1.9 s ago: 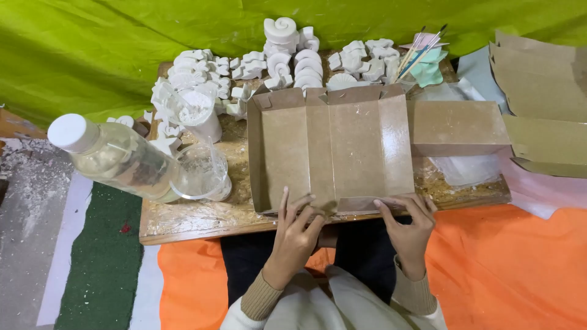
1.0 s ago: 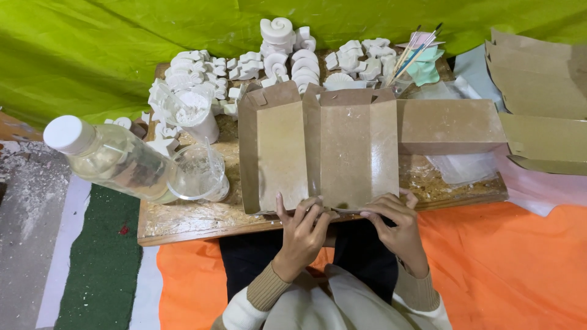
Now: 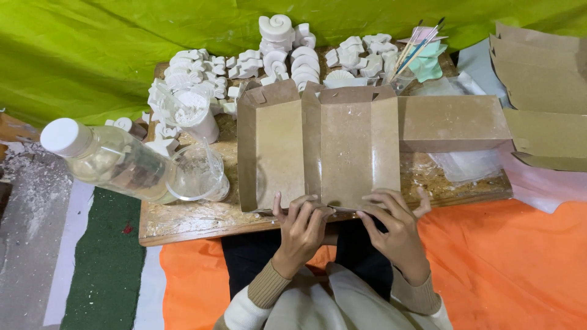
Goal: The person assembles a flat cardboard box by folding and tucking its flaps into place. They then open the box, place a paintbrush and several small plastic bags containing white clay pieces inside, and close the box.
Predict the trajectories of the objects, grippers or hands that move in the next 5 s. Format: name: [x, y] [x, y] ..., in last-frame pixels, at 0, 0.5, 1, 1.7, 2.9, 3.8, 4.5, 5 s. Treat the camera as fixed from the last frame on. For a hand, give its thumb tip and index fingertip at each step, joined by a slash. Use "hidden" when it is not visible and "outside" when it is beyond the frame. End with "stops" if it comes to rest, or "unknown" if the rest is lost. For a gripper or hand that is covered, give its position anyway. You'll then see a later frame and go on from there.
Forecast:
right hand: [355, 209]/[357, 209] [347, 205]/[346, 211] [346, 206]/[345, 213] [347, 213]/[346, 214] [338, 210]/[336, 209] [336, 213]/[334, 209] [352, 207]/[350, 205] [348, 207]/[352, 203]

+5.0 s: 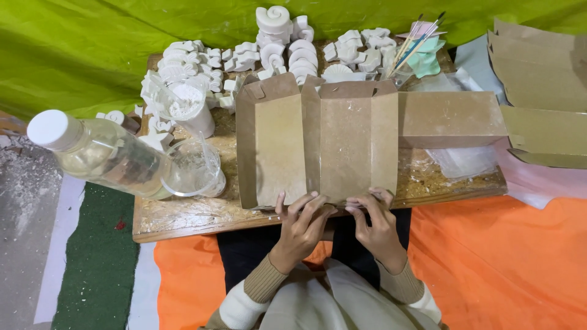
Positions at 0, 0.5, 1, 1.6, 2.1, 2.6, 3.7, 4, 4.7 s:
open brown cardboard clamshell box: [317, 143] [319, 142] [317, 144] [312, 145] [303, 141] [314, 141] [312, 141] [311, 141] [304, 143]
left hand: [334, 205]/[332, 206] [338, 206]/[332, 215] [327, 220]/[314, 214] [287, 228]/[268, 209] [309, 212]/[282, 206] [295, 224]/[314, 204] [303, 209]/[280, 187] [311, 219]/[287, 194] [309, 222]/[297, 199]
right hand: [347, 204]/[351, 200] [348, 205]/[343, 206] [342, 211]/[334, 209] [336, 214]/[332, 214] [314, 218]/[312, 215] [333, 213]/[328, 208] [319, 204]/[324, 215] [316, 212]/[321, 218] [321, 213]/[321, 211]

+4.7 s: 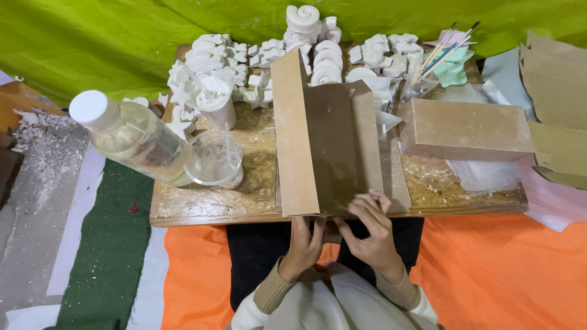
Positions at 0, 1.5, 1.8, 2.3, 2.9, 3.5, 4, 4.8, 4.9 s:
open brown cardboard clamshell box: [323, 142] [325, 143] [328, 142] [333, 142] [323, 144] [303, 144] stops
left hand: [321, 222]/[310, 198] [321, 219]/[311, 194] [324, 221]/[311, 191] [324, 213]/[293, 178] [314, 216]/[264, 203] [297, 211]/[261, 220] [342, 223]/[348, 197] [332, 208]/[339, 206] [335, 210]/[344, 206]
right hand: [336, 213]/[337, 211] [335, 210]/[334, 215] [341, 202]/[342, 217] [363, 208]/[368, 195] [351, 212]/[353, 211] [352, 219]/[362, 216] [362, 216]/[362, 212] [364, 211]/[359, 213] [362, 210]/[358, 211]

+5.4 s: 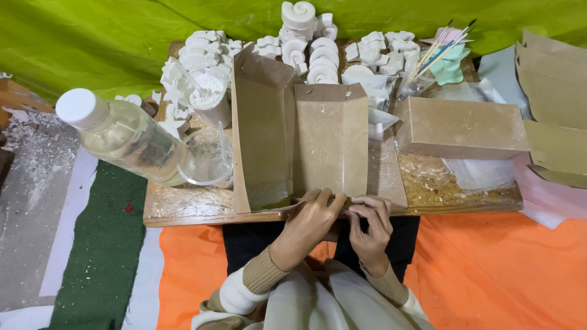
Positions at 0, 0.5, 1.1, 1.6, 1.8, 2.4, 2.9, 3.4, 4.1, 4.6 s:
open brown cardboard clamshell box: [298, 140] [297, 141] [297, 140] [296, 139] [296, 139] [296, 137] [291, 136] [292, 140] [292, 139] [337, 147]
left hand: [330, 204]/[338, 200] [328, 203]/[335, 198] [320, 207]/[326, 203] [317, 205]/[327, 201] [317, 205]/[327, 200] [328, 210]/[333, 198] [327, 202]/[332, 198] [290, 225]/[253, 216] [311, 198]/[295, 191] [290, 190]/[283, 182]
right hand: [351, 204]/[347, 209] [347, 201]/[345, 208] [342, 209]/[342, 207] [337, 202]/[334, 208] [340, 203]/[338, 208] [338, 206]/[362, 188] [340, 207]/[344, 201] [344, 210]/[348, 198] [337, 211]/[337, 197] [414, 208]/[450, 188]

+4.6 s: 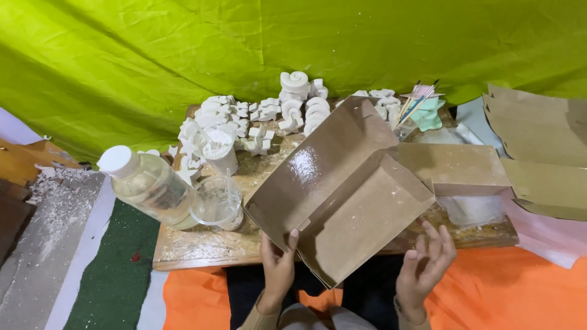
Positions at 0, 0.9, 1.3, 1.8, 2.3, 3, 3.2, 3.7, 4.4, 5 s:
open brown cardboard clamshell box: [338, 194] [353, 198] [353, 196] [360, 182] [349, 194] [337, 192] [337, 191] [335, 187] stops
left hand: [296, 235]/[290, 228] [281, 189]/[266, 154] [290, 202]/[283, 183] [283, 176]/[262, 151] [302, 212]/[275, 180] [315, 265]/[309, 233] [307, 260]/[298, 262] [303, 258]/[298, 261] [287, 259]/[280, 261] [295, 254]/[294, 255]
right hand: [413, 249]/[443, 228] [422, 243]/[416, 217] [411, 239]/[416, 217] [406, 232]/[408, 235] [362, 251]/[394, 226] [340, 254]/[363, 232] [342, 256]/[359, 236] [325, 277]/[328, 263] [330, 244]/[324, 241] [317, 238]/[317, 240]

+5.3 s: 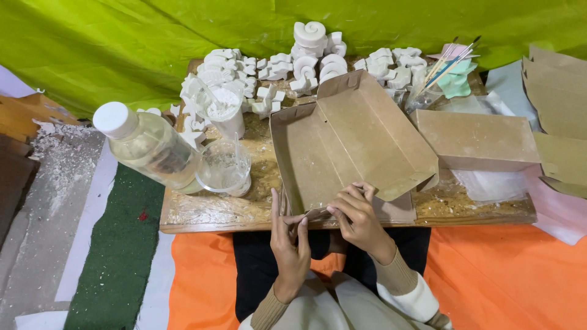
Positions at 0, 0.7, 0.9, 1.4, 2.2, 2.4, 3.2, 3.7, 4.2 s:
left hand: [307, 221]/[305, 223] [312, 223]/[314, 221] [316, 225]/[303, 193] [320, 222]/[320, 199] [333, 219]/[333, 207] [343, 218]/[344, 207] [336, 207]/[337, 209] [338, 213]/[341, 206] [339, 213]/[342, 209]
right hand: [329, 208]/[329, 212] [332, 208]/[329, 212] [329, 211]/[321, 205] [327, 215]/[323, 213] [360, 211]/[353, 203] [364, 210]/[358, 199] [380, 202]/[371, 202] [366, 208]/[362, 202] [365, 208]/[360, 206]

